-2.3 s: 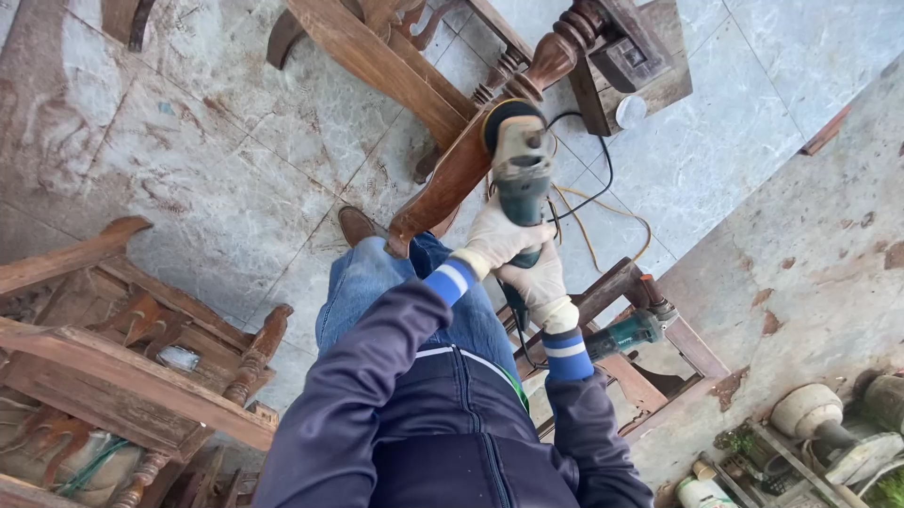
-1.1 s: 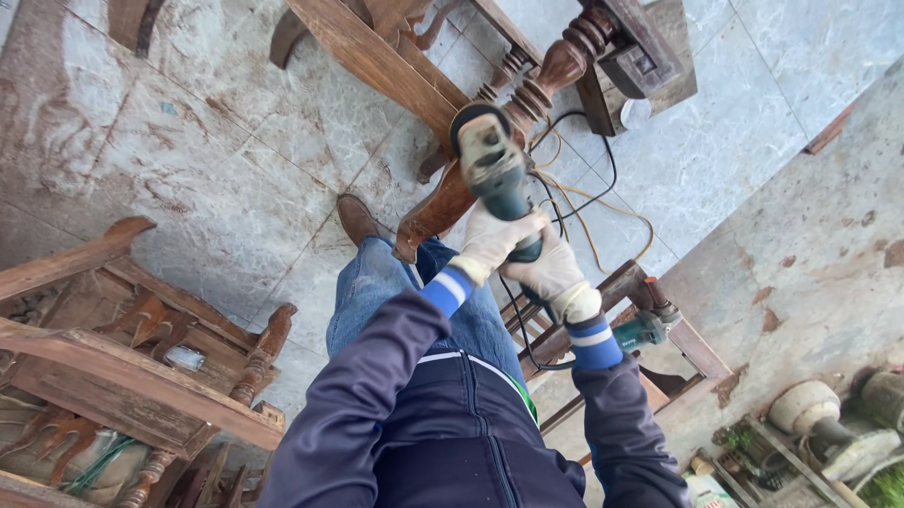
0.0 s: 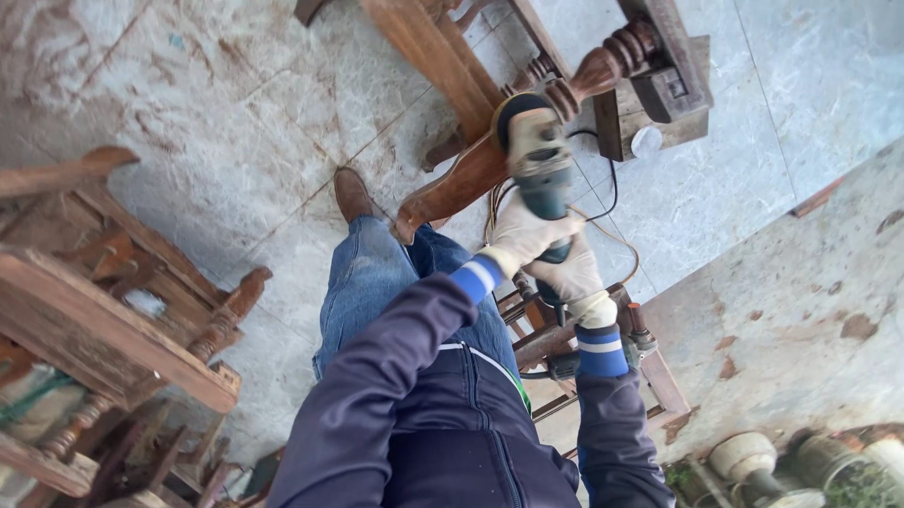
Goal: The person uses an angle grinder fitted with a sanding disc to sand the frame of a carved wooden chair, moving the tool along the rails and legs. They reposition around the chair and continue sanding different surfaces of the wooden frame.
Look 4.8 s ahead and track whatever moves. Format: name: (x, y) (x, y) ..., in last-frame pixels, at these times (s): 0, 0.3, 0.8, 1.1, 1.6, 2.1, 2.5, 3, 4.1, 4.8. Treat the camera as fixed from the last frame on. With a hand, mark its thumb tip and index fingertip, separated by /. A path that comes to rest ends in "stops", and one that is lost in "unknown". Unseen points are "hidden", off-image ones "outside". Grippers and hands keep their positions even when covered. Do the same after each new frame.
green and grey angle grinder with sanding disc: (540, 169) (544, 194) (479, 213) (475, 205) (449, 209) (455, 206) (454, 213) (449, 212) (427, 200) (445, 190)
left hand: (577, 221)/(557, 193) (575, 245)/(549, 211) (521, 257)/(498, 225) (510, 249)/(502, 230) (479, 249)/(474, 227) (481, 253)/(475, 227) (481, 255)/(474, 226) (479, 255)/(471, 224) (465, 240)/(459, 216) (487, 235)/(471, 212)
right hand: (521, 262)/(550, 221) (520, 278)/(548, 240) (482, 298)/(505, 253) (472, 288)/(496, 251) (451, 288)/(472, 253) (456, 286)/(478, 255) (457, 291)/(478, 252) (454, 289)/(475, 249) (446, 281)/(468, 227) (448, 274)/(478, 219)

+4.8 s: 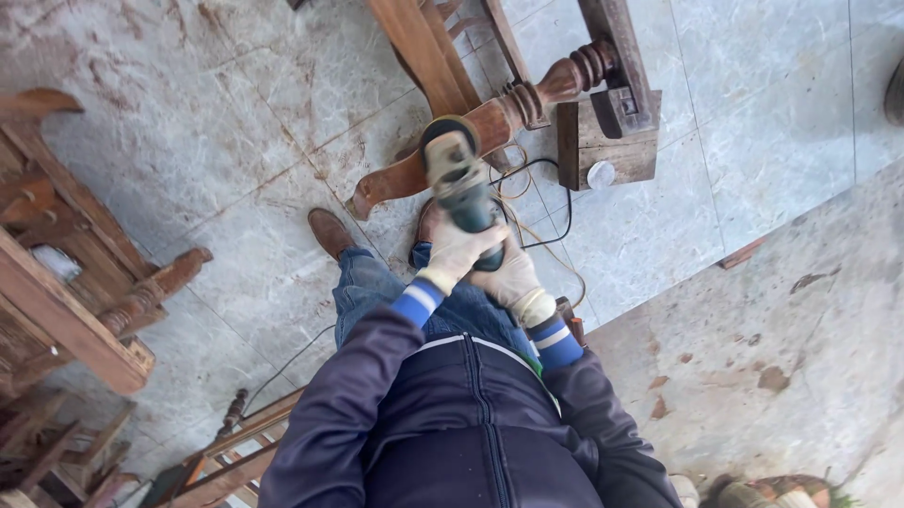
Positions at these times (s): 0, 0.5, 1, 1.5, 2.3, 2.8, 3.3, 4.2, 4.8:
green and grey angle grinder with sanding disc: (462, 186) (491, 152) (417, 186) (511, 203) (569, 192) (617, 170) (611, 161) (572, 35) (552, 18)
left hand: (505, 232)/(485, 210) (526, 199)/(501, 175) (459, 214)/(446, 201) (545, 254)/(529, 231) (592, 242)/(579, 217) (661, 212)/(637, 180) (667, 196)/(630, 171) (631, 71)/(589, 57) (612, 42)/(579, 31)
right hand: (460, 271)/(491, 218) (473, 238)/(503, 196) (439, 268)/(455, 206) (500, 290)/(529, 240) (545, 275)/(582, 229) (613, 263)/(635, 211) (624, 248)/(633, 205) (588, 143)/(600, 93) (572, 121)/(585, 69)

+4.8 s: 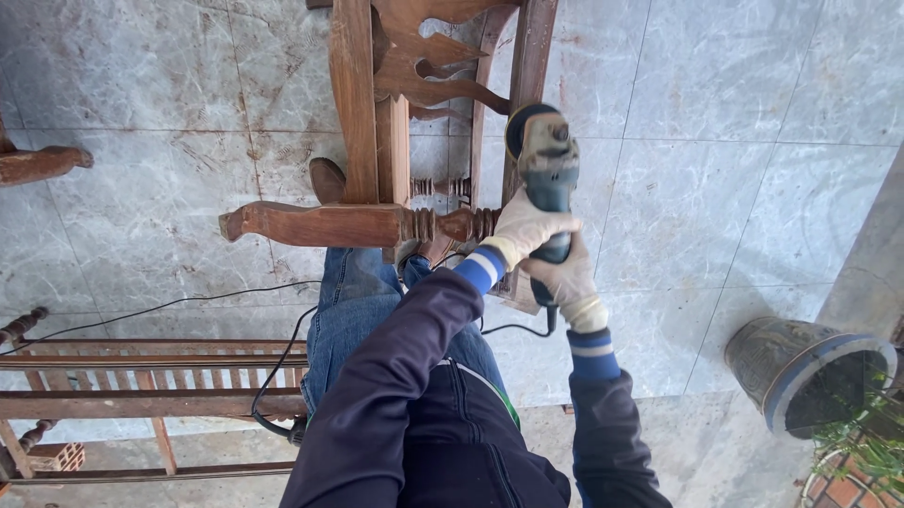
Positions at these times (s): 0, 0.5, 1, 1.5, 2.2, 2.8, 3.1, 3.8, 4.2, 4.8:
green and grey angle grinder with sanding disc: (548, 179) (538, 178) (523, 188) (526, 168) (465, 271) (232, 339) (189, 293) (224, 81) (239, 76) (262, 136)
left hand: (579, 229)/(561, 200) (574, 221)/(546, 189) (567, 233)/(539, 200) (564, 214)/(540, 184) (472, 331)/(461, 278) (213, 405)/(232, 363) (178, 363)/(200, 318) (180, 126)/(213, 106) (189, 113)/(216, 99) (206, 161)/(242, 138)
right hand: (522, 261)/(550, 228) (520, 265)/(548, 222) (517, 279)/(539, 238) (508, 260)/(534, 221) (403, 345)/(443, 312) (138, 401)/(217, 384) (87, 369)/(182, 339) (92, 70)/(186, 116) (109, 51)/(197, 108) (142, 94)/(200, 142)

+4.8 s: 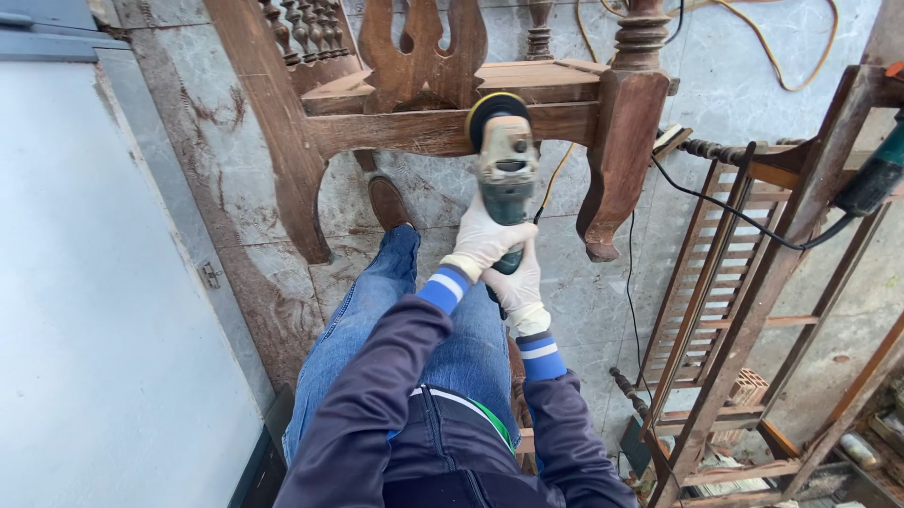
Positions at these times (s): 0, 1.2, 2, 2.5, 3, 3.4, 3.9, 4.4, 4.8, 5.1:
green and grey angle grinder with sanding disc: (506, 176) (477, 165) (477, 185) (556, 180) (367, 166) (441, 160) (437, 175) (573, 168) (550, 169) (595, 172)
left hand: (534, 228)/(507, 194) (517, 208)/(487, 182) (518, 228)/(495, 206) (571, 229)/(538, 200) (415, 193)/(401, 181) (477, 200)/(459, 187) (483, 211)/(467, 200) (595, 217)/(560, 190) (589, 214)/(556, 192) (618, 223)/(581, 193)
right hand: (477, 262)/(510, 226) (472, 250)/(507, 201) (473, 263)/(506, 219) (511, 260)/(543, 232) (395, 247)/(412, 187) (444, 244)/(473, 203) (448, 254)/(477, 201) (533, 249)/(566, 218) (534, 251)/(564, 219) (557, 254)/(584, 224)

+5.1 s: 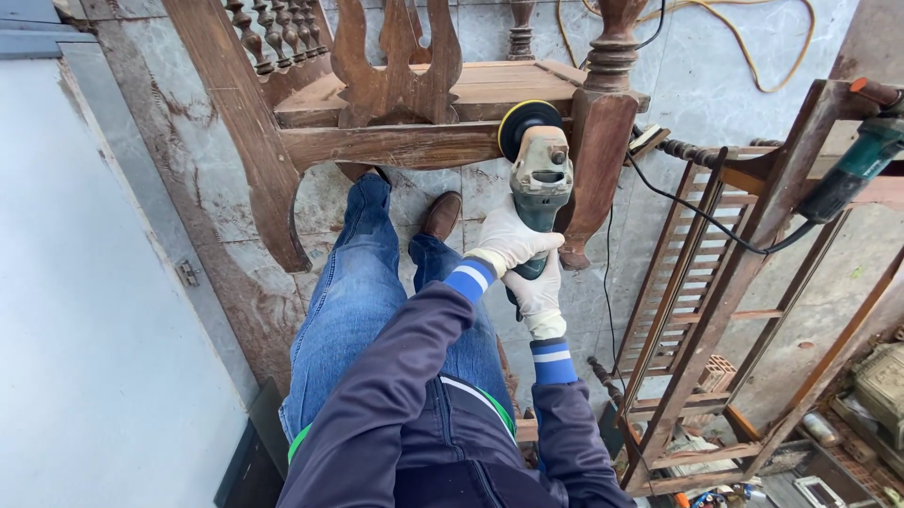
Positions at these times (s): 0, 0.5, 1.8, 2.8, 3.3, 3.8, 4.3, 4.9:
green and grey angle grinder with sanding disc: (540, 183) (545, 185) (489, 189) (508, 177) (479, 167) (428, 152) (511, 150) (454, 156)
left hand: (559, 238)/(527, 203) (570, 237)/(540, 197) (522, 239)/(506, 225) (534, 232)/(509, 197) (512, 227)/(478, 197) (474, 210)/(449, 187) (533, 216)/(501, 180) (495, 210)/(471, 194)
right hand: (501, 266)/(532, 234) (511, 268)/(540, 237) (472, 270)/(506, 234) (477, 259)/(506, 231) (464, 247)/(502, 212) (423, 238)/(463, 193) (473, 230)/(503, 202) (448, 242)/(482, 207)

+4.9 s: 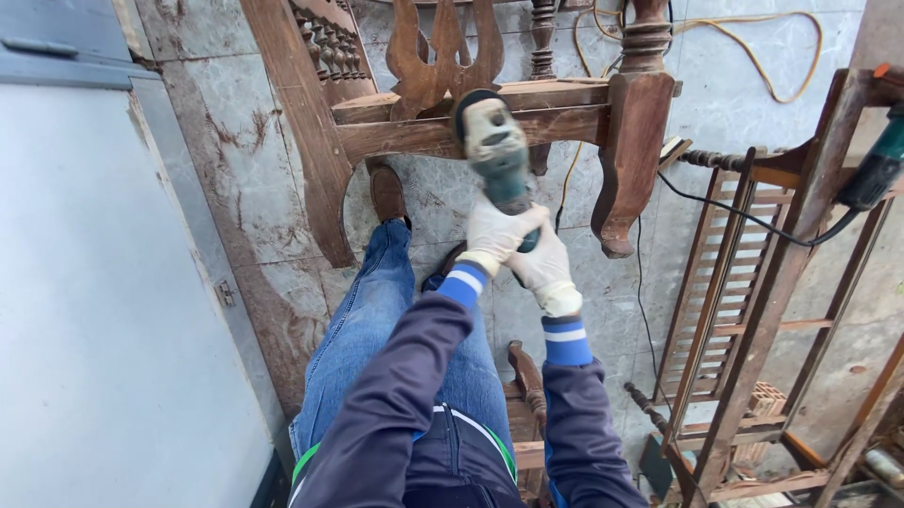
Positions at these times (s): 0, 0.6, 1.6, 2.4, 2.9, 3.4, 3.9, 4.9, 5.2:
green and grey angle grinder with sanding disc: (499, 158) (432, 165) (488, 163) (517, 163) (502, 174) (440, 193) (498, 195) (528, 195) (533, 206)
left hand: (542, 207)/(514, 196) (489, 206)/(467, 194) (536, 215)/(505, 199) (559, 219)/(521, 192) (548, 229)/(508, 207) (493, 234)/(467, 213) (540, 245)/(506, 219) (560, 252)/(518, 227) (564, 263)/(526, 235)
right hand: (493, 243)/(525, 210) (449, 243)/(474, 196) (490, 245)/(519, 204) (509, 248)/(539, 213) (501, 259)/(531, 219) (455, 267)/(483, 219) (493, 272)/(524, 236) (512, 272)/(534, 244) (517, 281)/(541, 253)

